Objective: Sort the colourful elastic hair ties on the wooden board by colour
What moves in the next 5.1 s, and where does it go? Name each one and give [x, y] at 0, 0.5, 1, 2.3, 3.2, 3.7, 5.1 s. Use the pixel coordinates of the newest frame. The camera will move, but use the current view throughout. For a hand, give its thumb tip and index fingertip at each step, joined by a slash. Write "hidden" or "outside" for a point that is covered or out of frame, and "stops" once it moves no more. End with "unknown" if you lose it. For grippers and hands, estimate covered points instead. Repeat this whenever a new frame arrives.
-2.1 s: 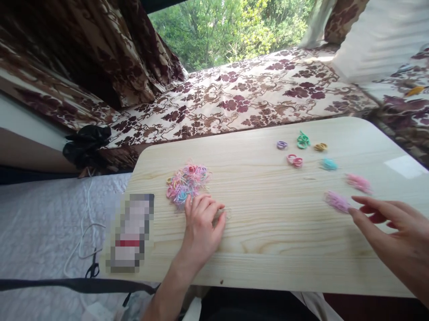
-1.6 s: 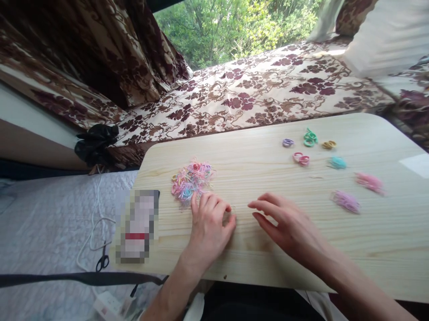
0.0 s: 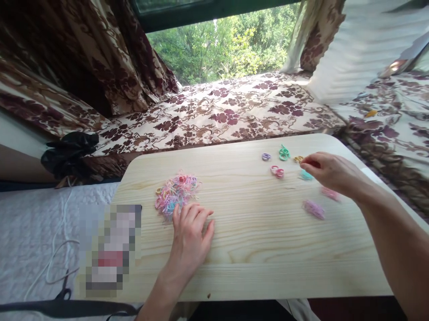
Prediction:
thin pale yellow hair tie: hidden hidden hidden [203, 211] [199, 211] [214, 212] hidden
left hand: [209, 219]/[214, 214] [209, 219]/[214, 214] [206, 218]/[211, 213] [199, 215]/[205, 204] [195, 218]/[198, 210] [205, 218]/[206, 210] [203, 218]/[203, 219]
right hand: [301, 163]/[301, 168] [294, 185]/[299, 193] [292, 190]/[292, 193] [215, 208]/[218, 216] [207, 207]/[207, 212] [220, 209]/[224, 217] [267, 204]/[268, 207]

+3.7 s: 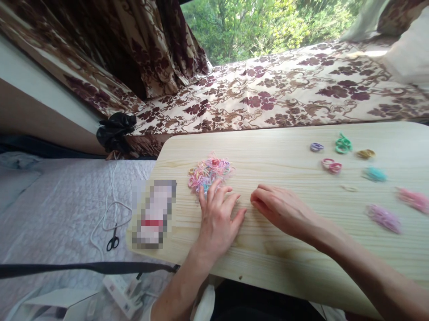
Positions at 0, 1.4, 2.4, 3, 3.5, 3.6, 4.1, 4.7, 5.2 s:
thin pale yellow hair tie: [251, 201] hidden [356, 188] hidden hidden hidden hidden hidden hidden
thin pale yellow hair tie: hidden hidden [257, 210] [320, 194] [354, 189] [357, 189] hidden hidden hidden
left hand: [240, 205]/[240, 197] [237, 204]/[237, 205] [255, 210]/[255, 215] [244, 201]/[248, 198] [239, 201]/[243, 198] [237, 201]/[242, 198] [214, 198]/[216, 200] [220, 204]/[226, 196] [226, 208]/[231, 200]
right hand: [256, 199]/[259, 208] [319, 202]/[317, 206] [267, 209]/[254, 203] [328, 195]/[321, 198] [367, 187]/[357, 190] [369, 188]/[359, 189] [286, 208]/[278, 205] [256, 209]/[252, 213] [256, 209]/[252, 212]

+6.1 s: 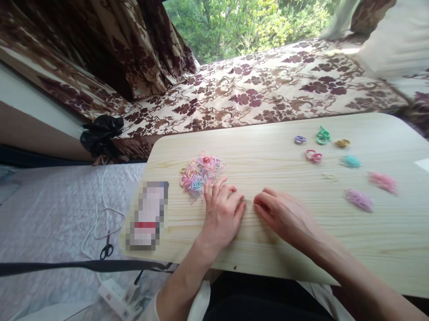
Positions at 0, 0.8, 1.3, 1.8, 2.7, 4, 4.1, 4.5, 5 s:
thin pale yellow hair tie: [249, 202] [251, 198] [251, 196] [252, 190] [302, 178] hidden hidden hidden hidden
thin pink hair tie: hidden hidden hidden [245, 195] [248, 195] [248, 195] [248, 195] [248, 195] [263, 200]
left hand: [242, 200]/[244, 200] [244, 191]/[247, 188] [237, 200]/[238, 198] [245, 196]/[246, 194] [240, 193]/[245, 191] [237, 195]/[241, 194] [237, 196]/[242, 196] [239, 194]/[244, 196] [238, 197]/[243, 192]
right hand: [257, 202]/[259, 210] [259, 192]/[249, 187] [257, 194]/[256, 200] [260, 188]/[255, 188] [303, 178]/[299, 185] [294, 189]/[292, 197] [275, 193]/[273, 201] [254, 193]/[254, 197] [267, 195]/[267, 204]

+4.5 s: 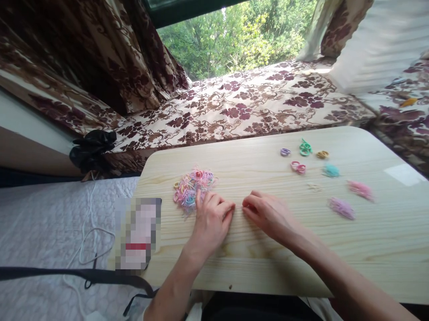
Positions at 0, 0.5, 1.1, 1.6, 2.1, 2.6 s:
thin pink hair tie: [239, 208] [255, 212] [358, 218] [355, 216] [374, 198] [373, 197]
left hand: [232, 208]/[236, 209] [230, 211]/[235, 206] [239, 212]/[242, 208] stops
right hand: [246, 206]/[246, 210] [258, 208]/[258, 216] [364, 218]/[359, 223] [361, 215]/[354, 219] [380, 196]/[376, 199] [386, 200]/[374, 199]

